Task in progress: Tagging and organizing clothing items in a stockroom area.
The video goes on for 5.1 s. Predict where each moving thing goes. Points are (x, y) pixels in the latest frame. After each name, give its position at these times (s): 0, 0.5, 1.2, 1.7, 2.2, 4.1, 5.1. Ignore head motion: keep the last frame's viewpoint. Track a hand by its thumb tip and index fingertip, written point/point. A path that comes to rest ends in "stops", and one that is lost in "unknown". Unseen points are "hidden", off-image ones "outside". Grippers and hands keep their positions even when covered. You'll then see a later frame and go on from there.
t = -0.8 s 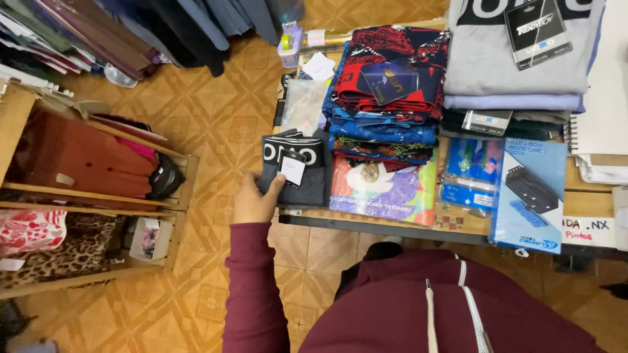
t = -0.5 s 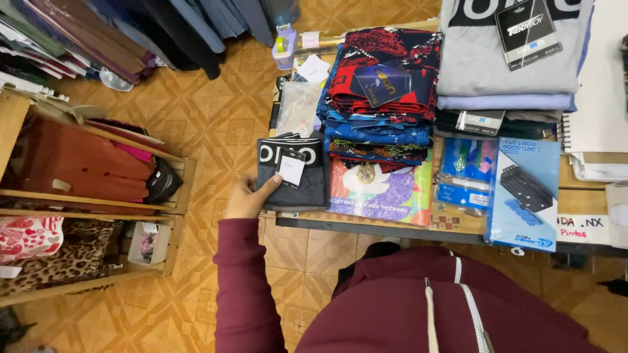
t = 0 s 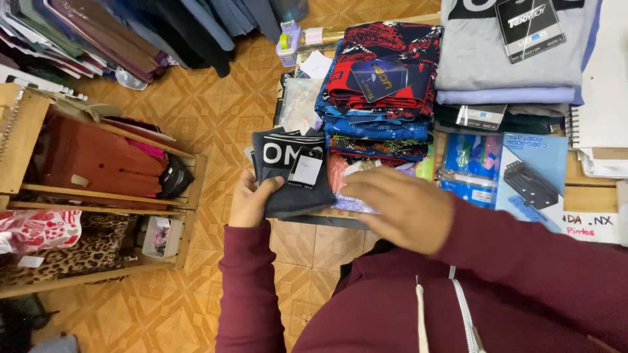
dark gray boxer briefs: (292, 175) (381, 215) outside outside outside hidden hidden
folded taupe-gray boxer briefs: hidden hidden (525, 212) (458, 223) (425, 219) (333, 227) (330, 241)
left hand: (280, 181)/(273, 172) (331, 228)/(374, 179) (548, 172)/(613, 187) (505, 231)/(526, 203) (451, 225)/(468, 191) (286, 209)/(277, 182) (307, 54)/(311, 52)
right hand: (367, 220)/(352, 189) (388, 290)/(423, 256) outside outside outside unknown

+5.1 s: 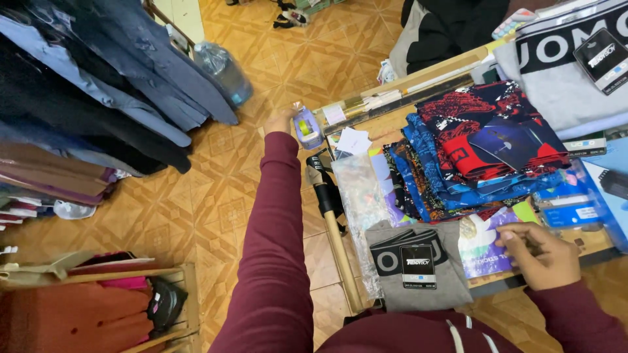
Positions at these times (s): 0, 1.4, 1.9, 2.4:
left hand: (292, 109)/(294, 107) (277, 110)/(275, 115) (365, 149)/(343, 110) (365, 151)/(344, 111)
right hand: (507, 236)/(501, 229) (503, 237)/(500, 231) (507, 240)/(504, 235) (525, 244)/(519, 238)

